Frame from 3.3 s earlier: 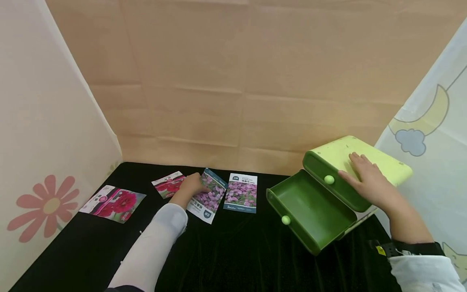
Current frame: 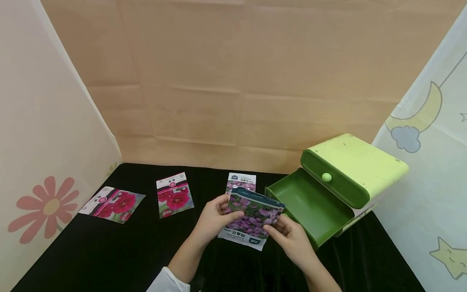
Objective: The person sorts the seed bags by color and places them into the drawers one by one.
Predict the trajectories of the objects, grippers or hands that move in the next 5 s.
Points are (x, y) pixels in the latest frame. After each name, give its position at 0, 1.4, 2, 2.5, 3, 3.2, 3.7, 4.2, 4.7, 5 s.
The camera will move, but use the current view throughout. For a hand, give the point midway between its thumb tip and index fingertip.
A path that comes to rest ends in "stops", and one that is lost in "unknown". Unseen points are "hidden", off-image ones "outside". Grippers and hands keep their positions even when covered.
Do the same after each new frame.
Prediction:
purple flower seed packet: (251, 218) (258, 217) (283, 200) (303, 203) (303, 204) (301, 202) (298, 195) (301, 192) (303, 196) (302, 196)
left hand: (246, 210) (244, 206) (226, 187) (230, 173) (238, 182) (241, 187) stops
right hand: (267, 223) (274, 221) (305, 203) (326, 209) (328, 207) (329, 207) (323, 206) (324, 203) (331, 199) (335, 200)

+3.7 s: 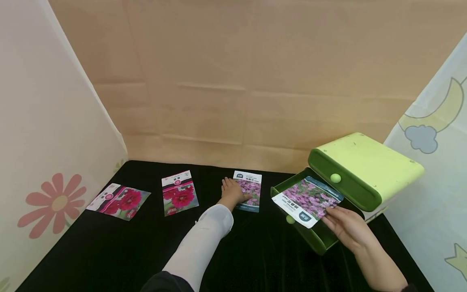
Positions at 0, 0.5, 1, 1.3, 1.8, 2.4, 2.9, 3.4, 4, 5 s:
purple flower seed packet: (249, 191) (249, 191) (249, 191) (249, 191) (247, 189) (241, 187) (242, 181) (246, 188) (258, 203) (272, 218)
right hand: (331, 209) (333, 205) (340, 201) (345, 202) (343, 202) (333, 196) (319, 202) (316, 205) (307, 209) (297, 216)

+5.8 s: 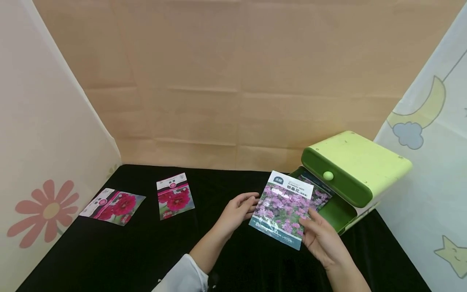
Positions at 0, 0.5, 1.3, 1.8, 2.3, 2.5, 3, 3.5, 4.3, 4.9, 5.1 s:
purple flower seed packet: (282, 208) (298, 199) (307, 194) (309, 196) (312, 196) (312, 196) (312, 196) (312, 196) (312, 196) hidden hidden
green drawer with round knob: (330, 214) (330, 214) (330, 214) (330, 214) (330, 214) (330, 214) (309, 220) (311, 218) (319, 205) (321, 199) (324, 196)
left hand: (261, 198) (271, 211) (295, 225) (295, 225) (295, 226) (295, 226) (296, 224) (299, 222) (313, 209) (322, 201) (325, 199)
right hand: (310, 215) (317, 203) (325, 198) (337, 205) (341, 203) (336, 194) (353, 159) (351, 157) stops

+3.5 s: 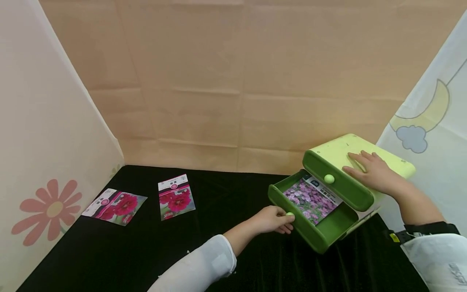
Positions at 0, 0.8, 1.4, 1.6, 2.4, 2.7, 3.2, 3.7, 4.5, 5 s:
green drawer with round knob: (310, 220) (318, 207) (320, 202) (323, 198) (324, 193) (332, 200) stops
green drawer with round knob: (336, 181) (336, 181) (336, 181) (336, 181) (336, 181) (336, 181) (336, 181) (336, 180) (330, 186) (326, 189)
left hand: (300, 225) (314, 212) (323, 204) (327, 202) (328, 202) (320, 196) (332, 180) (340, 182) (327, 190) (317, 196)

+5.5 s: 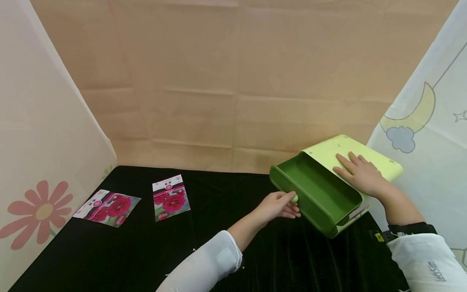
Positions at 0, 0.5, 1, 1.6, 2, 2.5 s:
left hand: (303, 201) (298, 205) (273, 197) (190, 179) (169, 187) unknown

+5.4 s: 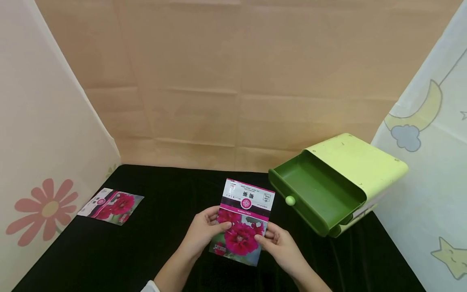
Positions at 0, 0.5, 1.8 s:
left hand: (233, 217) (224, 208) unknown

